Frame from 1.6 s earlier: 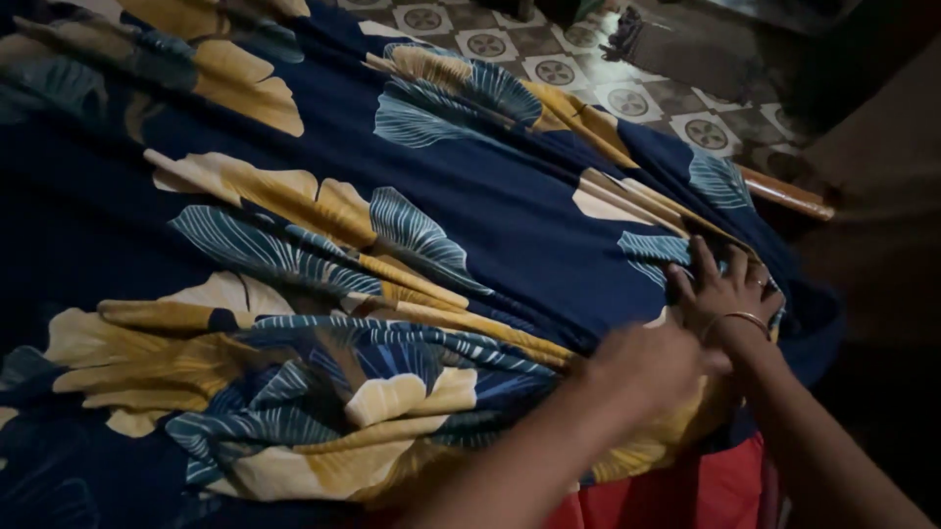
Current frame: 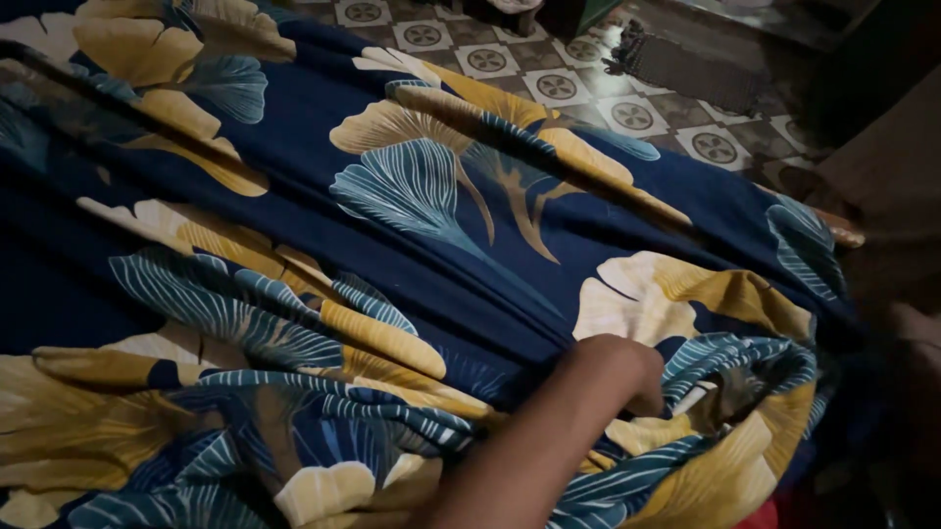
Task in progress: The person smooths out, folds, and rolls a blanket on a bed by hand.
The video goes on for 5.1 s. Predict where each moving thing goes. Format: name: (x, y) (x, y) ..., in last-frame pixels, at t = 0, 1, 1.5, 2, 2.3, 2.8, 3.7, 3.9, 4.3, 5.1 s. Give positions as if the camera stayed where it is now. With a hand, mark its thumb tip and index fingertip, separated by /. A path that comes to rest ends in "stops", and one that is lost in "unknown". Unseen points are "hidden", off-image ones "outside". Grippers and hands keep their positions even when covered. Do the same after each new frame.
navy blanket with yellow and teal leaf print: (382, 294) (397, 279) (387, 263) (397, 257) (396, 254) (396, 249) (384, 253) (381, 255) (386, 256) (408, 267)
left hand: (644, 405)/(640, 393) (608, 208)/(605, 184) (613, 203)/(599, 182) (620, 210)/(613, 186) (600, 191)/(604, 168) (591, 177)/(574, 155) (578, 175)/(563, 150) (553, 160)/(534, 139) (533, 157)/(524, 156) (522, 164)/(530, 151)
right hand: (893, 294)/(912, 295) (672, 199)/(697, 208) (633, 225)/(660, 220) (642, 212)/(659, 201) (636, 209)/(663, 205) (625, 200)/(630, 179) (598, 195)/(629, 191) (595, 194)/(602, 180) (574, 181)/(570, 164) (538, 171)/(540, 153)

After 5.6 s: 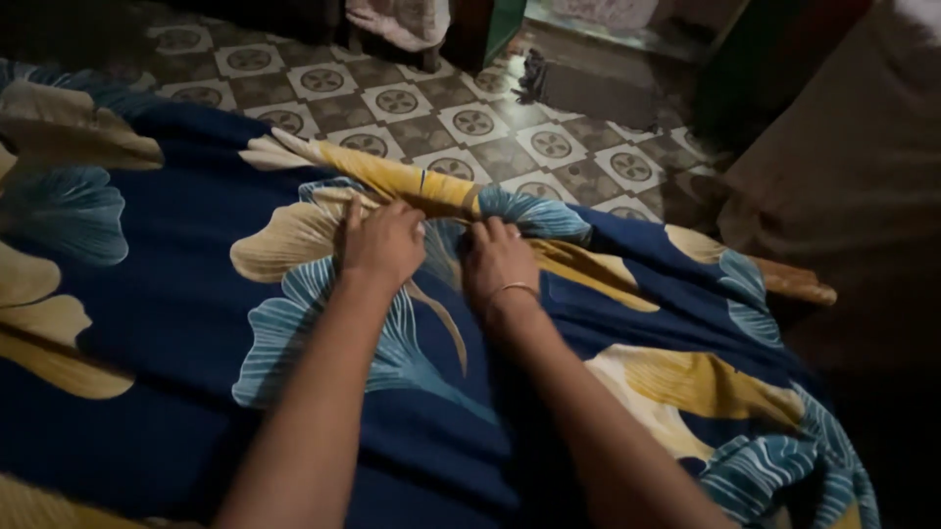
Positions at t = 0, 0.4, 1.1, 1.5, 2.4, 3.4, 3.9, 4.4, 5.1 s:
navy blanket with yellow and teal leaf print: (338, 375) (337, 378) (346, 382) (359, 366) (334, 367) (302, 361) (276, 371) (288, 345) (259, 344)
left hand: (419, 225)/(420, 215) (415, 235)/(419, 222) (367, 221)/(370, 215) (332, 223)/(337, 198) (320, 209)/(329, 191) (287, 242)/(272, 213) (283, 222)/(263, 198) (290, 208)/(274, 177) (227, 196)/(194, 168)
right hand: (468, 253)/(471, 235) (426, 246)/(422, 229) (379, 240)/(377, 223) (368, 236)/(382, 229) (343, 235)/(357, 200) (311, 271)/(352, 217) (308, 257)/(320, 203) (298, 217)/(310, 182) (207, 205)/(255, 178)

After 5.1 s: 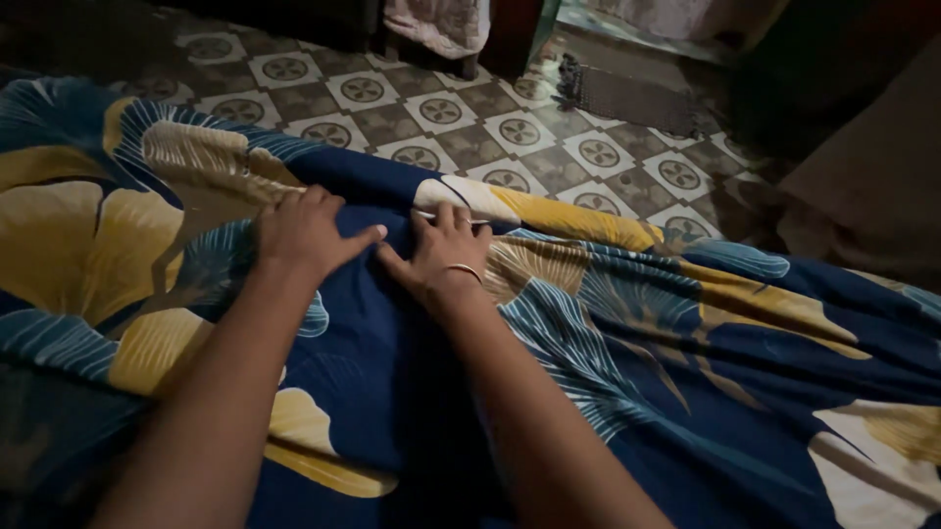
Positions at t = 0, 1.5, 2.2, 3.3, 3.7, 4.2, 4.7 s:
navy blanket with yellow and teal leaf print: (426, 397) (409, 362) (419, 366) (418, 366) (412, 376) (429, 418) (495, 465)
left hand: (384, 234)/(338, 201) (347, 203)/(320, 185) (354, 194)/(350, 144) (360, 196)/(348, 186) (383, 242)/(332, 197) (357, 303)/(304, 255) (565, 346)/(514, 289)
right hand: (379, 249)/(414, 214) (346, 222)/(363, 208) (398, 237)/(416, 185) (388, 231)/(418, 206) (425, 281)/(438, 226) (616, 321)/(624, 262) (651, 356)/(656, 293)

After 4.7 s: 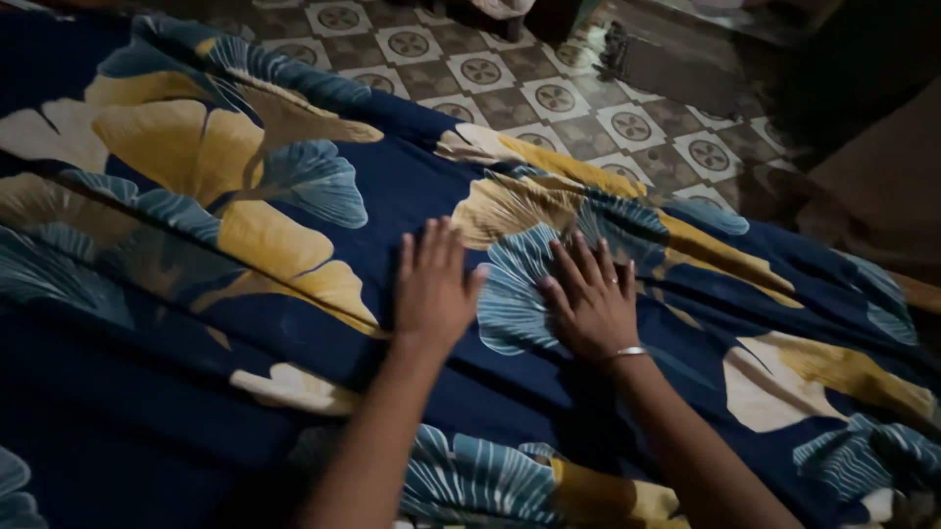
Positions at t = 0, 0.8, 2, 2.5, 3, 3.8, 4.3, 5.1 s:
navy blanket with yellow and teal leaf print: (426, 345) (461, 376) (476, 409) (496, 388) (474, 384) (462, 425) (432, 465) (443, 524)
left hand: (485, 268)/(455, 225) (492, 331)/(459, 281) (495, 344)/(465, 294) (487, 318)/(463, 267) (487, 313)/(463, 264) (502, 427)/(463, 368) (290, 459)/(242, 407) outside
right hand: (549, 284)/(560, 239) (591, 333)/(608, 283) (595, 340)/(610, 289) (591, 318)/(609, 269) (590, 314)/(607, 268) (614, 382)/(623, 330) outside/(380, 468) outside

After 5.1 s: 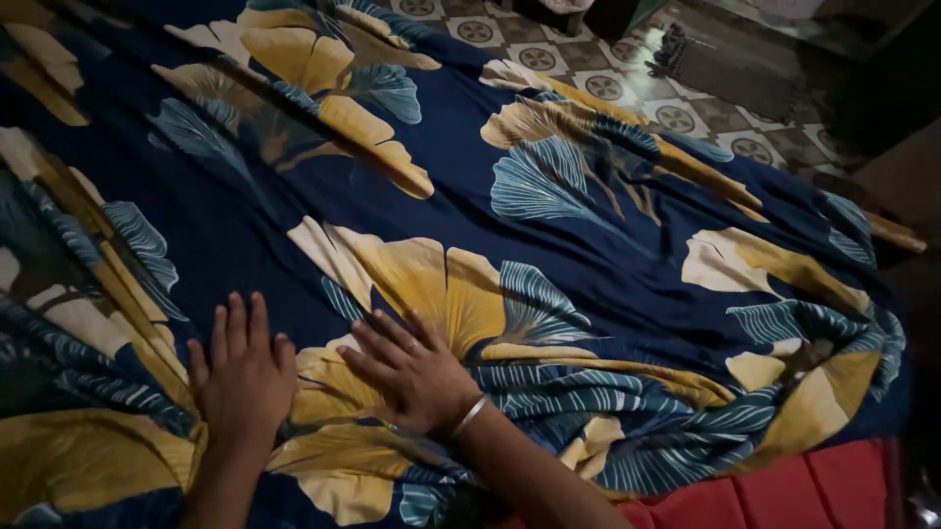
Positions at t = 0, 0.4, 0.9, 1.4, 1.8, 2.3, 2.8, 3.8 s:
navy blanket with yellow and teal leaf print: (434, 257) (422, 242) (424, 235) (417, 237) (414, 243) (413, 250) (433, 239) (442, 237)
left hand: (280, 337)/(251, 295) (261, 331)/(229, 296) (276, 250)/(229, 221) (266, 245)/(214, 220) (256, 269)/(195, 245) (214, 307)/(136, 293) (357, 224)/(302, 195) (398, 271)/(342, 245)
right hand: (356, 412)/(343, 344) (347, 340)/(341, 288) (311, 309)/(311, 247) (300, 293)/(302, 228) (300, 313)/(298, 255) (299, 338)/(287, 277) (449, 256)/(454, 212) (510, 279)/(520, 237)

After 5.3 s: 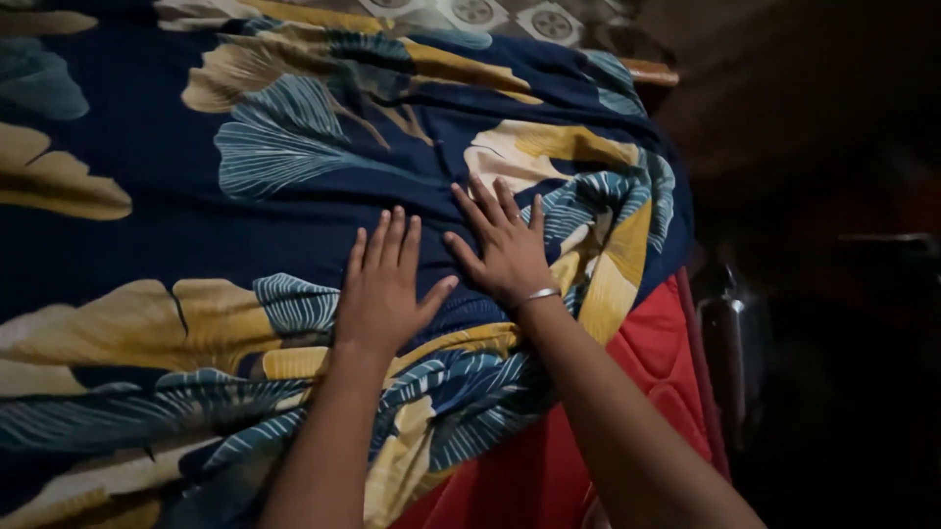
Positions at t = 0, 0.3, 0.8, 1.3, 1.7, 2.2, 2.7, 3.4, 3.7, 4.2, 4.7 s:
navy blanket with yellow and teal leaf print: (250, 257) (242, 247) (227, 250) (265, 225) (278, 230) (272, 244) (250, 261) (230, 255) (230, 255) (221, 239) (215, 236)
left hand: (454, 282)/(414, 217) (446, 272)/(402, 212) (437, 268)/(393, 205) (450, 246)/(416, 179) (454, 246)/(419, 182) (462, 270)/(421, 209) (446, 300)/(404, 235) (318, 346)/(275, 317) (301, 342)/(292, 326) (298, 330)/(282, 333) (116, 363)/(115, 336)
right hand: (449, 239)/(456, 185) (439, 231)/(444, 177) (434, 229)/(440, 175) (448, 207)/(460, 156) (450, 210)/(461, 160) (467, 240)/(476, 189) (464, 259)/(470, 206) (328, 347)/(312, 296) (331, 359)/(322, 321) (326, 369)/(323, 332) (197, 350)/(206, 315)

